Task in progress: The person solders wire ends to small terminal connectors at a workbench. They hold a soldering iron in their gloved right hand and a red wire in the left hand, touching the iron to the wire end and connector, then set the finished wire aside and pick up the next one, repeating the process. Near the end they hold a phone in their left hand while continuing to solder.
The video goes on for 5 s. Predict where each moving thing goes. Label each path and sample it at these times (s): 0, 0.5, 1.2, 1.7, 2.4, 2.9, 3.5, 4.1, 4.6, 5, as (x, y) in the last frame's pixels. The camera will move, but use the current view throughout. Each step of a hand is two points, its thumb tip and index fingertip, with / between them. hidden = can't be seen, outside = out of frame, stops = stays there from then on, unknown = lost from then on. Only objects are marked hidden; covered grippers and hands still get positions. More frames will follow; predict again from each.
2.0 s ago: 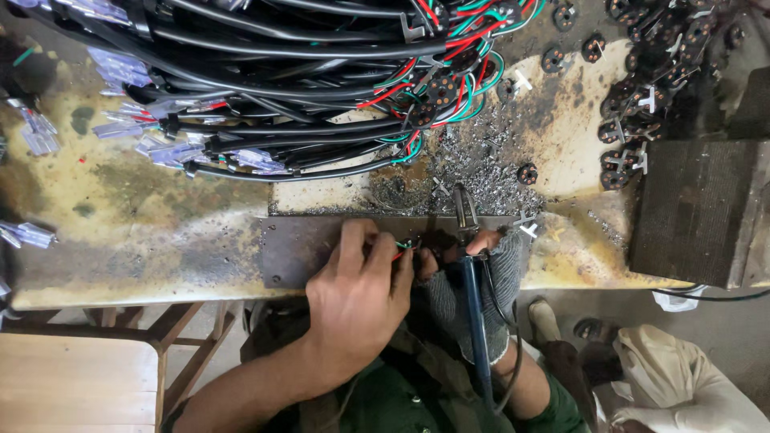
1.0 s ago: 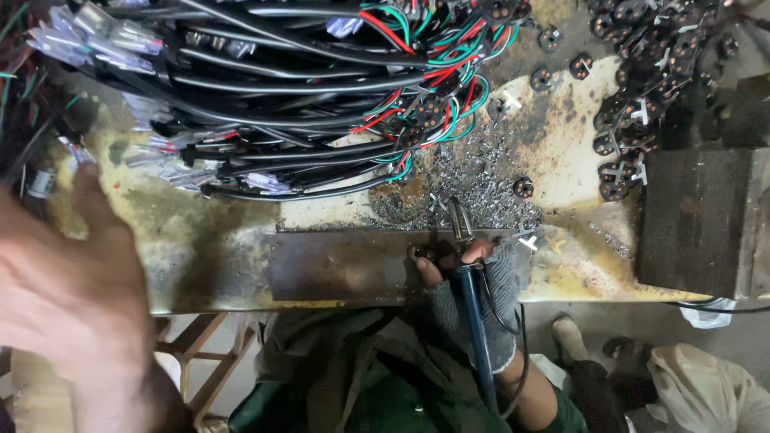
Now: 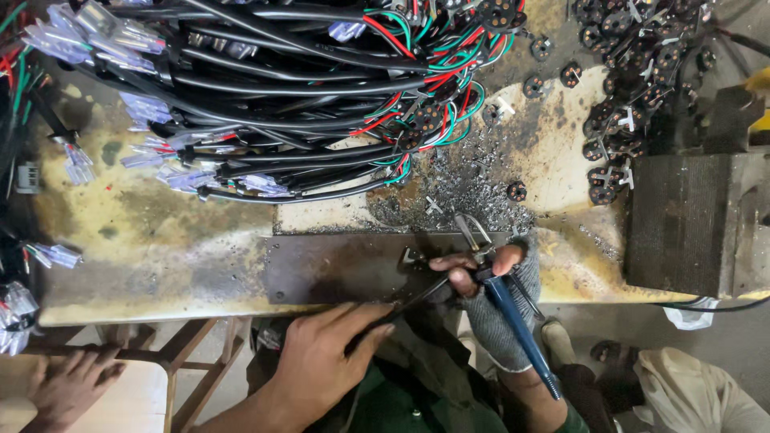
blue-handled soldering iron: (507, 306) (496, 294) (485, 284) (472, 282) (446, 274) (449, 285) (437, 312) (429, 310) (423, 323) (446, 319)
black cable with red and green wires: (361, 333) (372, 315) (357, 296) (354, 288) (334, 223) (337, 267) (318, 275) (307, 257) stops
left hand: (381, 330)/(381, 307) (423, 282)/(415, 273) (413, 268)/(405, 247) (405, 252)/(399, 243) (369, 184)/(361, 182) (387, 244)/(383, 236) (367, 246)/(357, 241) (354, 231)/(342, 228) stops
right hand: (449, 280)/(484, 271) (442, 270)/(478, 252) (427, 261)/(468, 240) (423, 253)/(461, 242) (431, 236)/(445, 238) (416, 256)/(443, 243) (408, 275)/(415, 271) (409, 279)/(418, 275) (404, 292)/(410, 293) (416, 283)/(424, 291)

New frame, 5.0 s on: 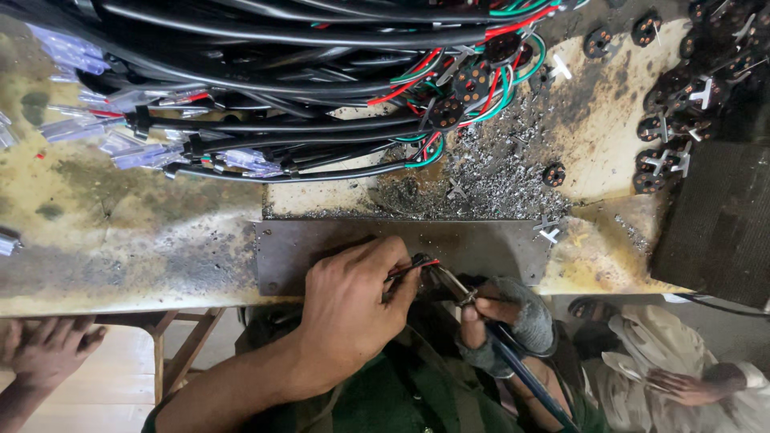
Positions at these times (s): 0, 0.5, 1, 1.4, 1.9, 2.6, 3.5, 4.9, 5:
blue-handled soldering iron: (505, 350) (498, 361) (531, 353) (475, 343) (494, 351) (487, 369) (540, 346) (503, 361) (502, 359)
black cable with red and green wires: (355, 313) (350, 315) (358, 317) (362, 321) (369, 331) (382, 342) (402, 369) (406, 380) (403, 378)
round black terminal connector: (421, 261) (421, 261) (421, 261) (421, 261) (421, 261) (421, 261) (421, 261) (423, 279) (422, 280)
left hand: (416, 274)/(400, 271) (412, 277)/(396, 274) (419, 278)/(402, 277) (425, 279)/(405, 280) (436, 287)/(419, 284) (445, 297)/(429, 293) (472, 316)/(471, 303) (476, 342)/(464, 334) (471, 347)/(462, 342)
right hand: (467, 302)/(475, 311) (474, 308)/(472, 316) (497, 304)/(511, 298) (443, 323)/(452, 310) (458, 325)/(466, 310) (464, 342)/(463, 329) (468, 290)/(505, 286) (508, 301)/(490, 310) (496, 314)/(488, 313)

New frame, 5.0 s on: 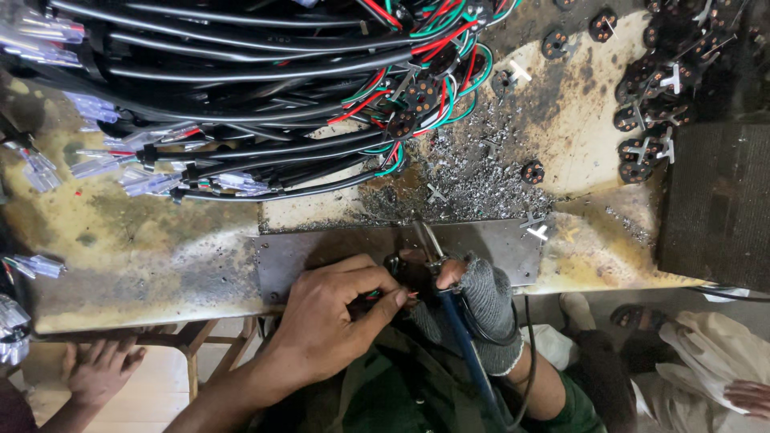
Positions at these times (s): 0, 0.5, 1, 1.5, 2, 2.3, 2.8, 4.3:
blue-handled soldering iron: (457, 325) (460, 320) (446, 354) (456, 357) (456, 355) (471, 354) (471, 354) (488, 317)
black cable with red and green wires: (343, 327) (343, 313) (333, 312) (332, 315) (330, 314) (330, 314) (331, 316) (328, 334)
round black terminal connector: (397, 265) (388, 263) (388, 263) (388, 263) (388, 263) (388, 263) (388, 263) (389, 278)
left hand: (401, 300)/(397, 298) (388, 273)/(376, 267) (374, 266)/(358, 264) (369, 272)/(355, 266) (369, 269)/(355, 265) (370, 271)/(358, 266) (374, 271)/(362, 270) (375, 305)/(362, 299)
right hand: (449, 284)/(446, 285) (435, 290)/(461, 266) (428, 307)/(432, 305) (429, 309)/(438, 320) (426, 316)/(426, 314) (437, 306)/(440, 304) (432, 310)/(439, 308) (485, 281)/(472, 254)

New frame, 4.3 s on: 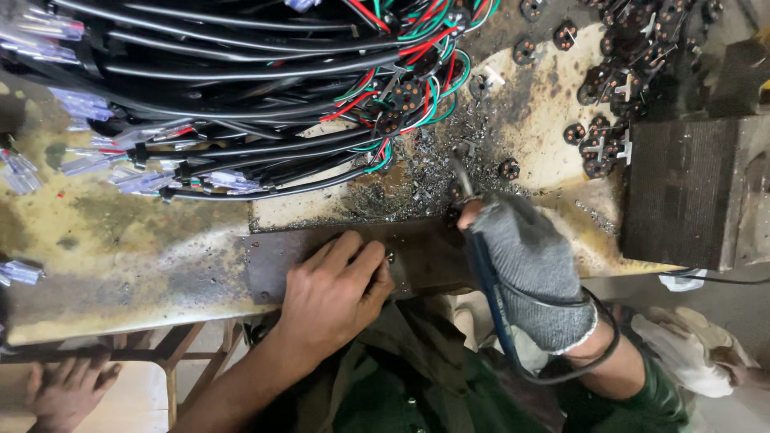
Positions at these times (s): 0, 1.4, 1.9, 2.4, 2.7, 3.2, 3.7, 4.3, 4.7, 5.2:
blue-handled soldering iron: (486, 271) (450, 286) (455, 297) (460, 305) (473, 321) (489, 316) (492, 314) (480, 292) stops
black cable with red and green wires: (337, 307) (333, 299) (234, 282) (169, 15) stops
black cable with red and green wires: hidden hidden hidden hidden hidden outside (111, 259) (331, 326) (336, 315) (331, 312)
round black terminal connector: (389, 257) (388, 250) (364, 228) hidden hidden hidden hidden hidden hidden hidden
round black terminal connector: (455, 216) (408, 237) (407, 244) (396, 246) stops
left hand: (385, 268)/(374, 262) (377, 258)/(366, 258) (270, 260)/(252, 241) (31, 273)/outside (26, 264)/outside (12, 254)/outside (154, 293)/(125, 262) (390, 293)/(381, 289) (392, 278)/(395, 296) (377, 262)/(371, 250)
right hand: (481, 242)/(470, 216) (401, 250)/(436, 239) (405, 267)/(441, 258) (425, 281)/(470, 252) (439, 267)/(451, 267) (448, 273)/(480, 258) (449, 287)/(465, 262) (406, 272)/(434, 254) (417, 266)/(451, 250) (409, 273)/(452, 253)

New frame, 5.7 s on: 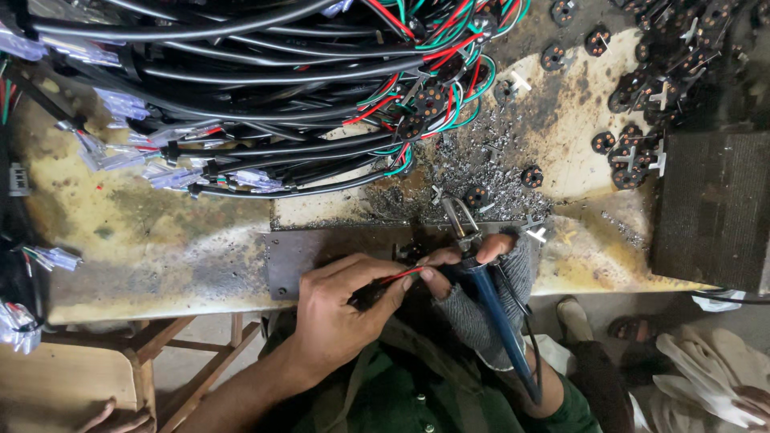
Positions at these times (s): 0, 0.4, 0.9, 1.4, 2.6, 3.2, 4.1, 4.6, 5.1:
blue-handled soldering iron: (491, 301) (489, 301) (471, 298) (468, 307) (486, 358) (492, 352) (503, 347) (493, 360) (470, 335)
black cable with red and green wires: (343, 315) (347, 314) (336, 258) (342, 268) (355, 300) stops
left hand: (404, 283)/(401, 268) (406, 274)/(400, 264) (370, 206)/(360, 204) (391, 236)/(384, 236) (406, 274)/(390, 262) (402, 267)/(388, 256) stops
right hand: (426, 273)/(474, 256) (428, 269)/(476, 255) (432, 264)/(457, 251) (427, 288)/(467, 246) (448, 316)/(455, 314) (458, 308)/(472, 300) (477, 300)/(484, 302) (464, 316)/(471, 318) (443, 312)/(444, 300)

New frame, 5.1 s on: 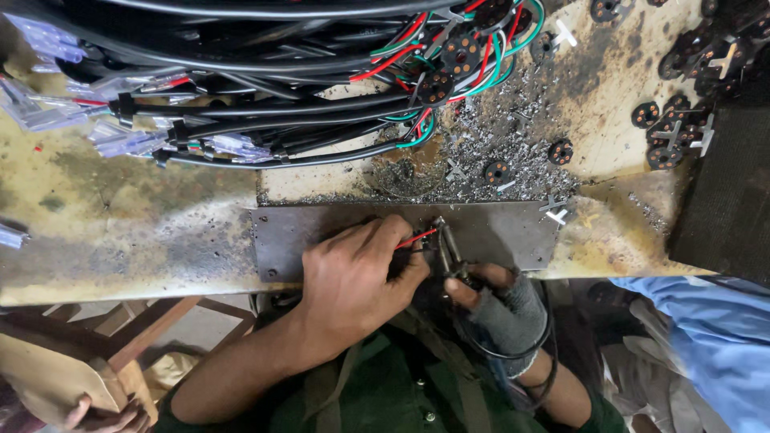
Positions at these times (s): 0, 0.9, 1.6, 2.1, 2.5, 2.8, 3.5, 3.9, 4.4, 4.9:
blue-handled soldering iron: (479, 325) (473, 331) (497, 305) (506, 303) (503, 294) (488, 291) (454, 311) (480, 318) (482, 319) (515, 350)
black cable with red and green wires: (359, 289) (363, 286) (360, 294) (364, 302) (370, 300) (348, 244) (379, 301) stops
round black terminal connector: (422, 243) (422, 243) (422, 243) (422, 243) (422, 243) (422, 246) (423, 252) (438, 252) (432, 242) (432, 249)
left hand: (418, 252)/(401, 242) (421, 250)/(406, 241) (419, 257)/(410, 239) (428, 260)/(424, 247) (425, 246)/(424, 234) (391, 174)/(377, 196) (424, 254)/(422, 253) (437, 277)/(429, 278) (429, 264)/(418, 263) (426, 258)/(415, 265)
right hand: (450, 298)/(453, 286) (440, 298)/(435, 289) (442, 271)/(476, 254) (445, 263)/(494, 251) (441, 247)/(488, 245) (426, 238)/(443, 234) (459, 265)/(451, 271) (458, 293)/(459, 274) (486, 253)/(458, 269) (474, 303)/(486, 290)

